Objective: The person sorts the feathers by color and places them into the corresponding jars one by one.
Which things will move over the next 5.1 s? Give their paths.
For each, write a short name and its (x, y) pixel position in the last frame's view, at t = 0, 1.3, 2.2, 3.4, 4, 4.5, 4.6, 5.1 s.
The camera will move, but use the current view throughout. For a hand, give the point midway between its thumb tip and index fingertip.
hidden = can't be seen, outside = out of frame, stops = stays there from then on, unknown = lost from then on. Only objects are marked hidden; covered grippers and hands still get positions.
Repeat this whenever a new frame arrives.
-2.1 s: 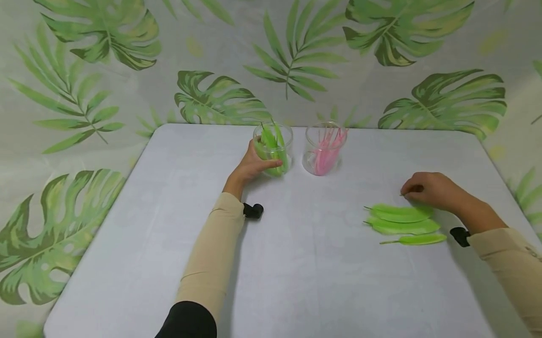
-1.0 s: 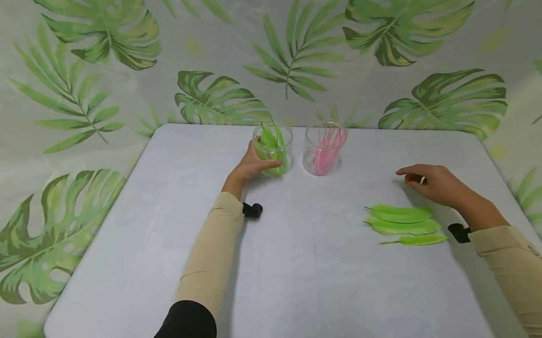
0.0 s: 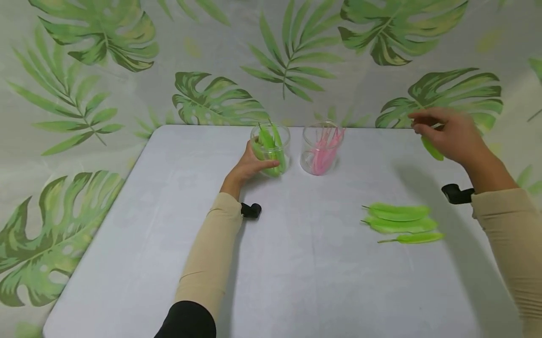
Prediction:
small green feather: (432, 148) (286, 109) (274, 138) (277, 145) hidden hidden hidden hidden
right hand: (413, 125) (294, 79) (275, 112) (274, 120) (275, 125) (325, 167) (338, 170) (389, 182)

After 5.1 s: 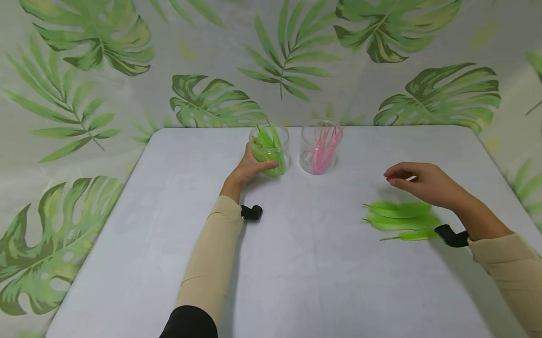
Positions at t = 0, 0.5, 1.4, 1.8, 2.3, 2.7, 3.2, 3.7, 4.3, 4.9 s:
broad green feather: (399, 208) (399, 208) (397, 216) (408, 204) (411, 184) (417, 164) (419, 140) (389, 122) (343, 110) (294, 113)
right hand: (388, 180) (377, 190) (371, 205) (384, 188) (399, 161) (414, 138) (419, 113) (405, 93) (353, 72) (299, 80)

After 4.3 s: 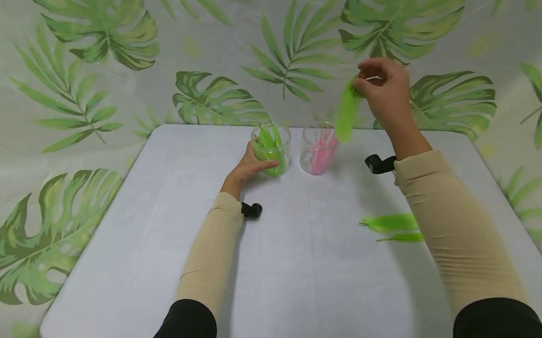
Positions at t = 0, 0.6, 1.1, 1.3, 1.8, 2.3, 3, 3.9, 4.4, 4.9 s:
broad green feather: (347, 111) (298, 113) (276, 123) (277, 131) (279, 136) (278, 138) (274, 139) stops
right hand: (357, 75) (304, 81) (287, 94) (284, 102) (284, 107) (282, 110) (287, 107) (378, 177) (371, 219) (369, 228)

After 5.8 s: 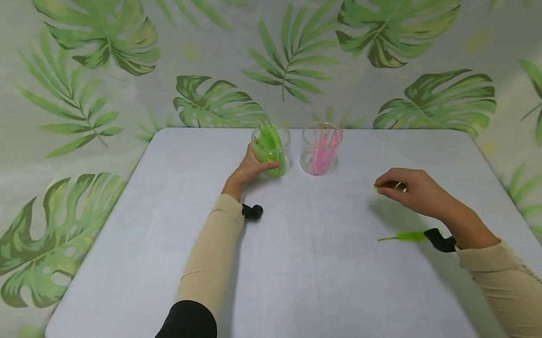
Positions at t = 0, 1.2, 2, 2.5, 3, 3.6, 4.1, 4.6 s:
long broad green feather: hidden (389, 136) (322, 104) (290, 109) (283, 115) (277, 130) (276, 141) (276, 142)
right hand: (380, 191) (395, 116) (318, 84) (292, 86) (291, 84) (285, 101) (277, 117) (276, 119)

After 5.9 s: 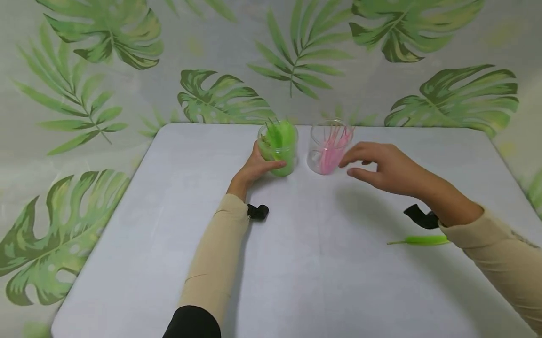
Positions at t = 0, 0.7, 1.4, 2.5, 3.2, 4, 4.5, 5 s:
narrow green feather: (424, 240) (420, 238) (408, 241) hidden (413, 180) (359, 134) (291, 119) (284, 131)
right hand: (345, 171) (407, 239) (398, 245) (407, 176) (408, 153) (357, 102) (302, 87) (287, 103)

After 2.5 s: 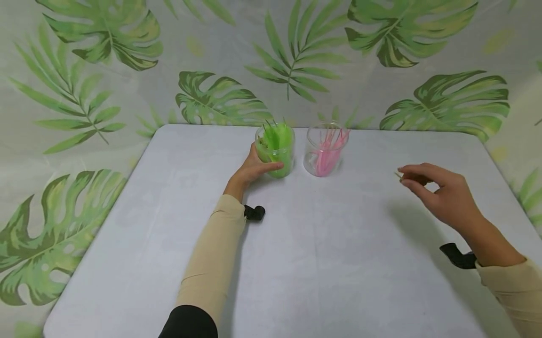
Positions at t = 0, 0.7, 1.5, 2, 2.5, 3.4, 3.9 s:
narrow green feather: hidden (406, 182) (353, 135) (288, 121) (281, 133) (281, 141) (283, 143)
right hand: (401, 178) (402, 155) (352, 104) (298, 90) (284, 105) (283, 118) (348, 152)

